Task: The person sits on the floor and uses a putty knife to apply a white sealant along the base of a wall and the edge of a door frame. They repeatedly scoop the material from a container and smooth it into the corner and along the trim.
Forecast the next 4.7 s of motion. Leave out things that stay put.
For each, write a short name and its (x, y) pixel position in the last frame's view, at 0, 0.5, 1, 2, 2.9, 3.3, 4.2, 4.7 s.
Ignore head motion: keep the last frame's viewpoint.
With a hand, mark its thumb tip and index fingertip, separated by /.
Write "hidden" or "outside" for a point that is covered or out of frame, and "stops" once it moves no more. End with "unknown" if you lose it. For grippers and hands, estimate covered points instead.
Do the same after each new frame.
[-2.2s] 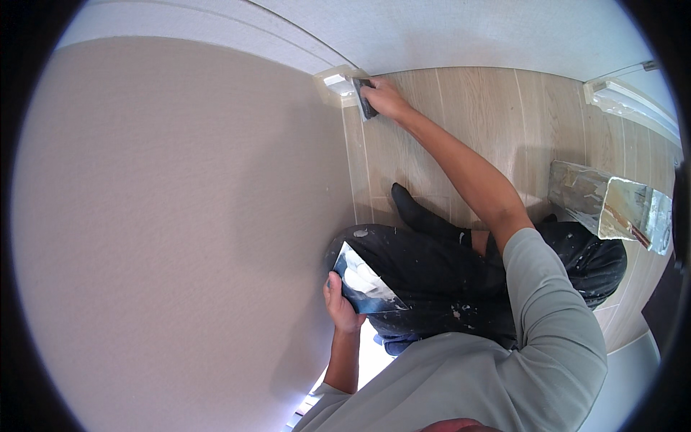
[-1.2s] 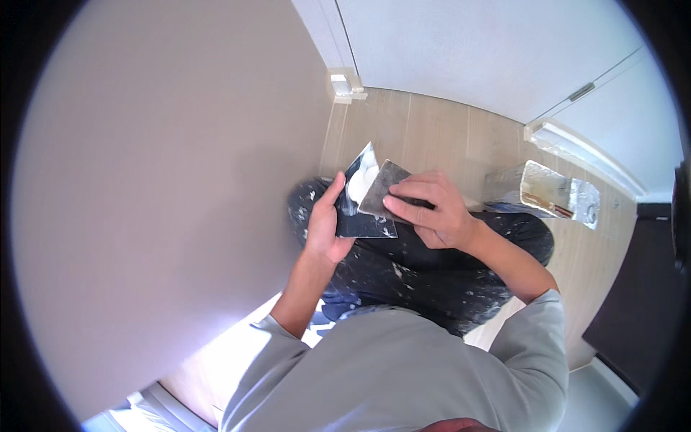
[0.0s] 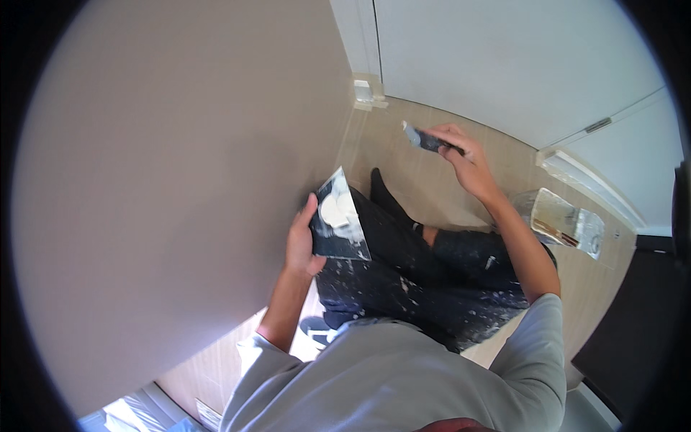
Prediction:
blue metal scraper plate with white putty: (338, 221) (330, 237) (328, 242) (329, 243) (328, 244) (332, 233) (323, 234) (325, 236)
dark grey putty knife: (425, 139) (383, 100) (375, 109) (374, 97) (372, 95) (381, 119) stops
left hand: (312, 196)/(334, 197) (305, 213)/(324, 213) (303, 217)/(323, 215) (302, 219)/(323, 217) (301, 220)/(322, 217) (307, 211)/(326, 208) (294, 215)/(314, 213) (295, 218)/(317, 215)
right hand: (446, 153)/(426, 136) (387, 109)/(385, 100) (381, 103)/(378, 100) (382, 109)/(380, 93) (381, 109)/(379, 92) (392, 135)/(383, 112) (384, 114)/(380, 117) (381, 110)/(378, 114)

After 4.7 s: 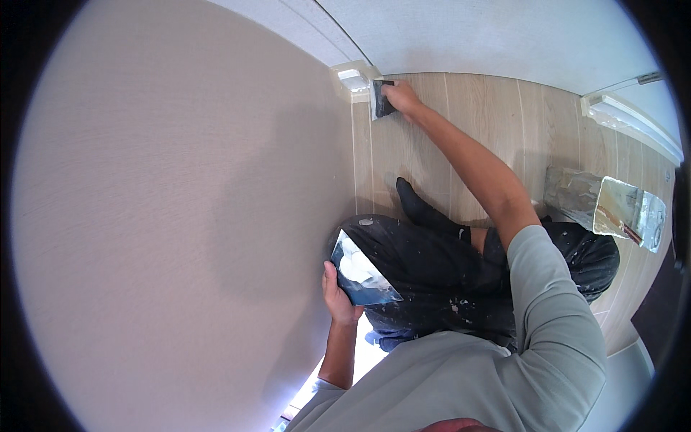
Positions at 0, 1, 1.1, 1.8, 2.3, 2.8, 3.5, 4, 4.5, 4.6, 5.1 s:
dark grey putty knife: (382, 98) (382, 97) (387, 97) (368, 79) (384, 88) (366, 93) (364, 94) (358, 97) (381, 102) stops
right hand: (383, 91)/(381, 96) (386, 92)/(382, 88) (392, 93)/(387, 87) (382, 88)/(371, 72) (390, 98)/(384, 86) (365, 104)/(369, 88) (361, 108)/(369, 88) (359, 109)/(364, 88) (381, 98)/(382, 100) (381, 96)/(381, 100) (378, 92)/(379, 97)

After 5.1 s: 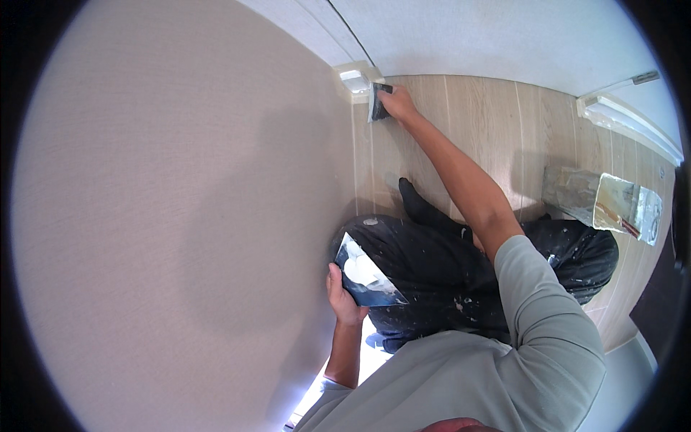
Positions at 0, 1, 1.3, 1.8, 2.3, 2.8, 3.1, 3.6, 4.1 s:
blue metal scraper plate with white putty: (365, 275) (366, 275) (368, 274) (368, 275) (368, 275) (368, 274) (369, 272) (368, 260) (467, 254)
dark grey putty knife: (380, 102) (379, 96) (380, 86) (386, 101) (385, 99) (379, 95) (378, 94) (450, 171) (567, 297)
left hand: (328, 267)/(350, 251) (328, 266)/(350, 252) (329, 264)/(354, 251) (330, 265)/(353, 251) (329, 265)/(353, 251) (329, 264)/(354, 251) (330, 264)/(354, 251) (329, 257)/(349, 242) (421, 247)/(456, 224)
right hand: (378, 93)/(378, 98) (382, 92)/(380, 85) (384, 93)/(377, 79) (388, 97)/(385, 93) (384, 93)/(386, 98) (379, 89)/(378, 94) (378, 87)/(376, 89) (463, 170)/(449, 162) (579, 306)/(575, 283)

